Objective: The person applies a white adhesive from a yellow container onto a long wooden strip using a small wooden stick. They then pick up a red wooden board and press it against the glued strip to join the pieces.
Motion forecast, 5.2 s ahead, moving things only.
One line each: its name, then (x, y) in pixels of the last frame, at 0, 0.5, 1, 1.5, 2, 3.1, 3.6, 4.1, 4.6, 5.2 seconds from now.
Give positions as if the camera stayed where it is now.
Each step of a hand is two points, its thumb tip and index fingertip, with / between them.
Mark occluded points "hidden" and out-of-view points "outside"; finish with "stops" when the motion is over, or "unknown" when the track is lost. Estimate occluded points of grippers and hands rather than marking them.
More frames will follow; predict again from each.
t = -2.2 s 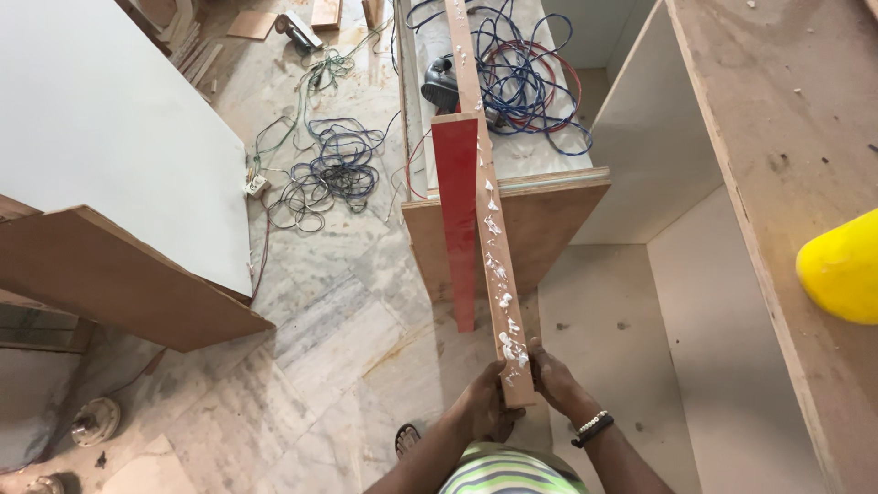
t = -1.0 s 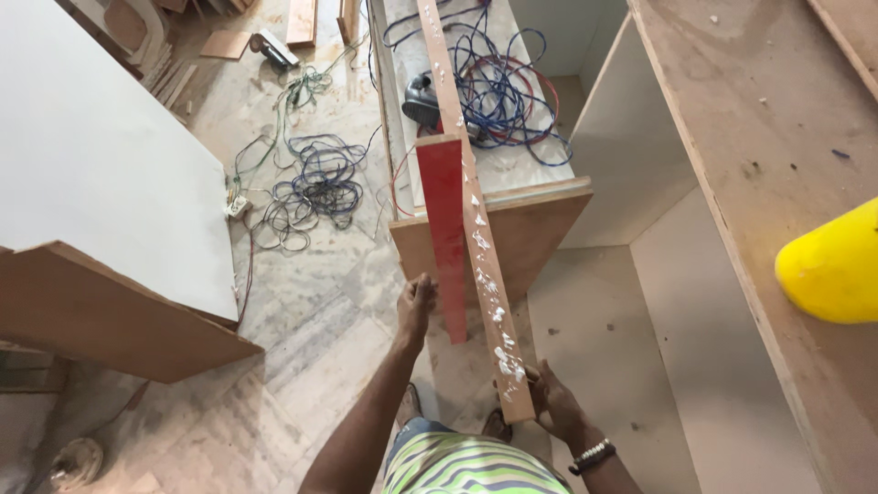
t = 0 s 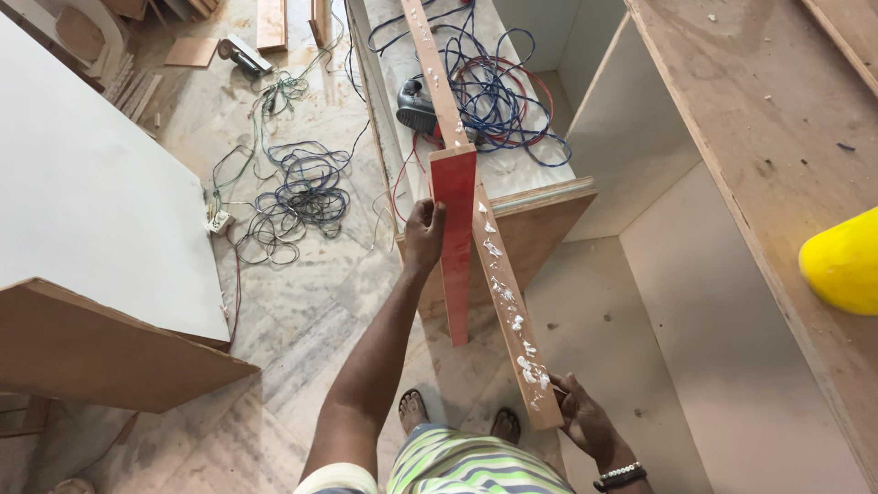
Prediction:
long plywood strip: (484, 220) (492, 222) (478, 245) (478, 245) (478, 245) (478, 245) (478, 245) (482, 273) (444, 265) (432, 254)
red wooden board: (457, 244) (461, 266) (443, 313) (412, 388) (427, 435) (532, 449) outside outside (664, 458) (615, 300)
left hand: (442, 205)/(441, 205) (441, 247)/(443, 249) (419, 312)/(428, 309) (388, 396)/(407, 381) (396, 455)/(412, 432) (433, 477)/(441, 446) (495, 418)/(524, 419) (492, 405)/(541, 412) (435, 415)/(484, 414) (445, 410)/(469, 406)
right hand: (572, 375)/(538, 376) (588, 377)/(553, 377) (607, 375)/(576, 375) (611, 375)/(587, 373) (576, 452)/(572, 432) outside outside outside outside/(737, 472) (704, 240)/(687, 241)

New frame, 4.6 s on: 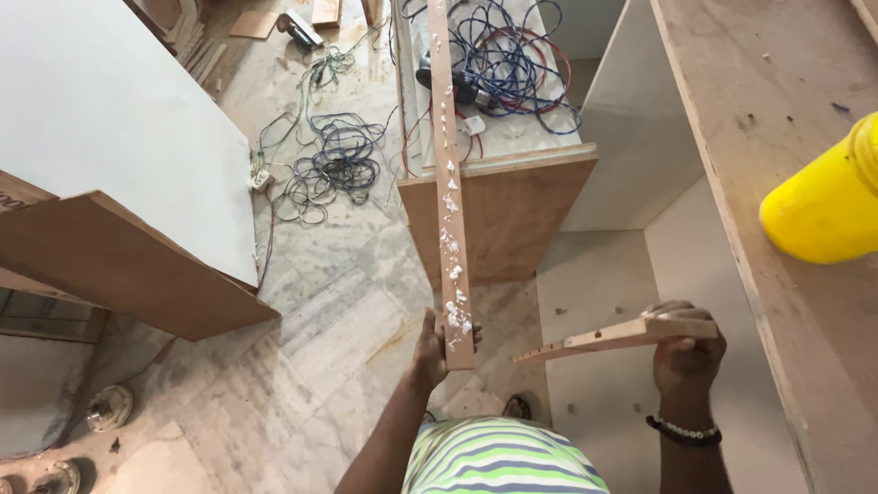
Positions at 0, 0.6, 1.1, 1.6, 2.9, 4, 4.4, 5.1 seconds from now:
long plywood strip: (449, 187) (439, 175) (463, 171) (476, 156) (500, 167) stops
red wooden board: (617, 335) (597, 209) (613, 161) (623, 154) (631, 154) (641, 153) (639, 155) (621, 159)
left hand: (426, 309)/(470, 317) (434, 302)/(457, 308) (486, 343)/(444, 327) (488, 341)/(449, 318) (525, 340)/(516, 330) stops
right hand: (683, 347)/(670, 324) (672, 139)/(663, 151) (685, 80)/(672, 94) (674, 102)/(677, 105) (618, 144)/(671, 126) (620, 152)/(684, 135) (619, 154)/(675, 132) (599, 160)/(656, 136)

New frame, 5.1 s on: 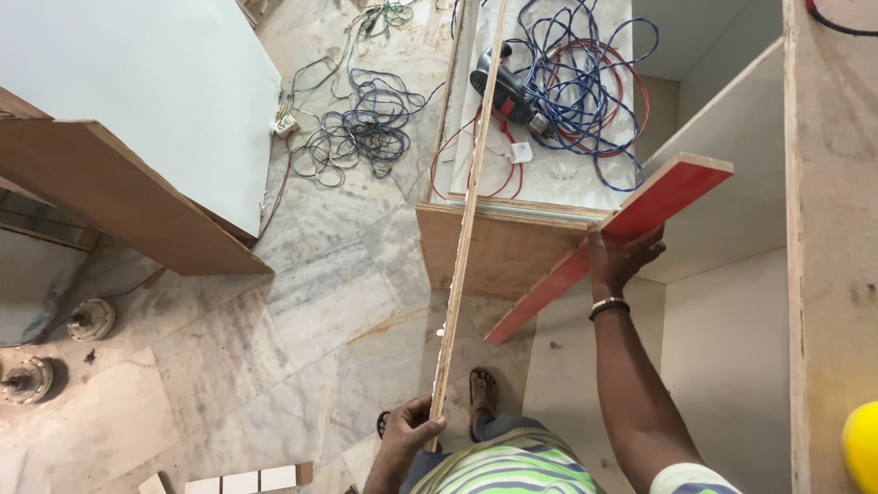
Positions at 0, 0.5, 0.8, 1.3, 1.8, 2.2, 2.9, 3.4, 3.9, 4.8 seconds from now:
long plywood strip: (468, 213) (469, 212) (470, 214) (469, 213) (471, 214) (465, 204) (470, 166) (479, 146) (477, 168) (463, 45)
red wooden board: (610, 240) (618, 239) (619, 240) (605, 212) stops
left hand: (442, 422)/(443, 402) (441, 420)/(441, 399) (439, 420)/(439, 398) (439, 417)/(440, 396) (440, 418)/(441, 397) (427, 396)/(441, 381) (416, 352)/(434, 350) (397, 340)/(415, 338) (302, 304)/(367, 268) (271, 353)/(375, 261)
right hand: (590, 229)/(660, 221) (591, 236)/(663, 226) (596, 239)/(665, 231) (610, 262)/(639, 251) (455, 313)/(466, 289) (431, 304)/(447, 287) (434, 262)/(457, 253) (434, 257)/(467, 245) (428, 266)/(464, 251) outside

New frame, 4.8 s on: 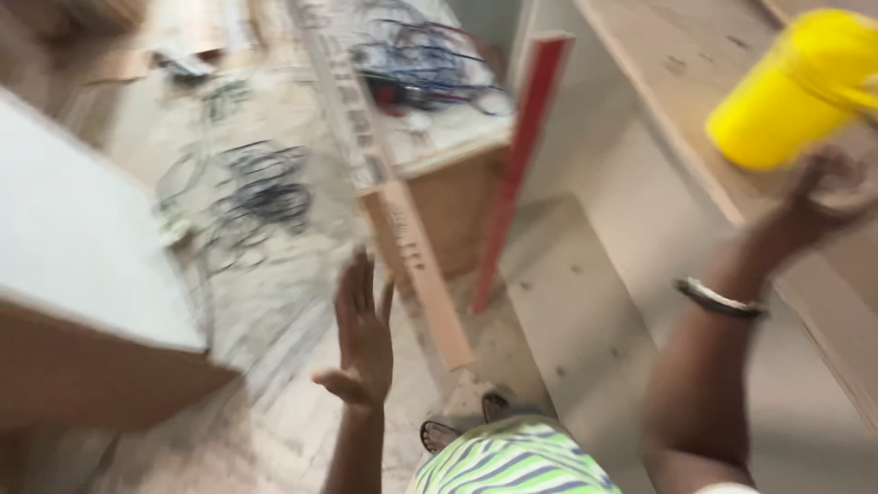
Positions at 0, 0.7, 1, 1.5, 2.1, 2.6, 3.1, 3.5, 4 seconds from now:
yellow glue container: (793, 93) (793, 93) (533, 183) (308, 260) (201, 350) (156, 227) (171, 213) (182, 211) (180, 219)
small wooden stick: (844, 91) (547, 160) (448, 184) (310, 216) (227, 314) (138, 221) (179, 203) (182, 191) (222, 200)
left hand: (314, 385)/(347, 270) (336, 381)/(347, 345) (287, 369)/(306, 343) (204, 342)/(256, 301) (126, 352)/(162, 316) (72, 228)/(114, 203) (79, 205)/(125, 181) (88, 206)/(138, 178) (97, 218)/(144, 190)
right hand: (792, 153)/(813, 138) outside (338, 38)/(343, 7) (302, 251)/(293, 238) (244, 322)/(235, 295) (178, 239)/(161, 224) (208, 202)/(208, 203) (225, 202)/(228, 194) (278, 201)/(270, 200)

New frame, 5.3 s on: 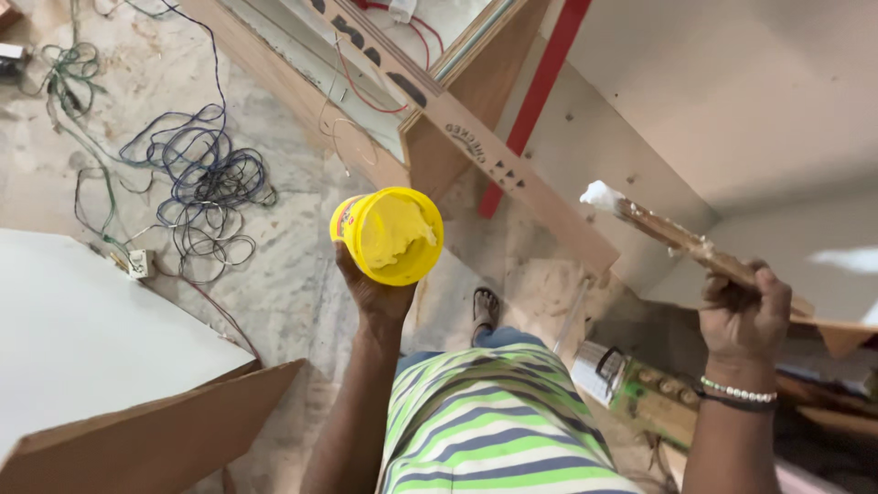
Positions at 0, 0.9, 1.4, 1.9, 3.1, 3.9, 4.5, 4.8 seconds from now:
yellow glue container: (388, 235) (427, 304) (431, 304) (420, 305) (269, 214) (215, 185) (174, 85) (154, 70)
small wooden stick: (693, 247) (725, 286) (717, 278) (654, 218) (413, 61) outside outside outside
left hand: (333, 247)/(371, 212) (378, 322)/(403, 278) (384, 322)/(409, 279) (372, 329)/(396, 283) (218, 234)/(249, 196) (164, 197)/(195, 166) (126, 103)/(157, 77) (103, 82)/(134, 59)
right hand: (765, 271)/(749, 272) (787, 282)/(777, 284) (773, 273)/(761, 276) (705, 213)/(696, 208) (426, 66)/(429, 58) outside outside outside

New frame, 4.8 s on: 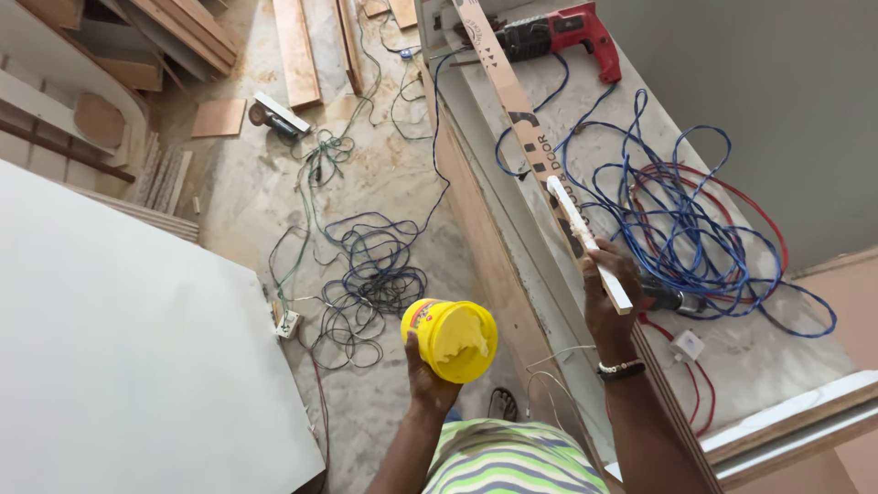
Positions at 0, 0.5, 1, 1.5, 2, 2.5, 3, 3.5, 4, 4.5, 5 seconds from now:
yellow glue container: (451, 339) (401, 269) (351, 217) (341, 198) (326, 152) (335, 109) (331, 56) (305, 16) outside outside outside
small wooden stick: (589, 243) (537, 173) (487, 121) (459, 73) (449, 43) (435, 6) outside outside outside outside outside
left hand: (407, 332)/(440, 309) (360, 259)/(398, 246) (312, 204)/(353, 197) (303, 187)/(341, 183) (289, 143)/(321, 139) (300, 99)/(331, 99) (300, 42)/(331, 47) (276, 1)/(306, 10) outside outside outside
right hand: (586, 259)/(594, 251) (534, 189)/(539, 182) (478, 143)/(482, 136) (453, 96)/(453, 88) (444, 70)/(442, 60) (427, 40)/(422, 25) (402, 11)/outside outside outside outside outside

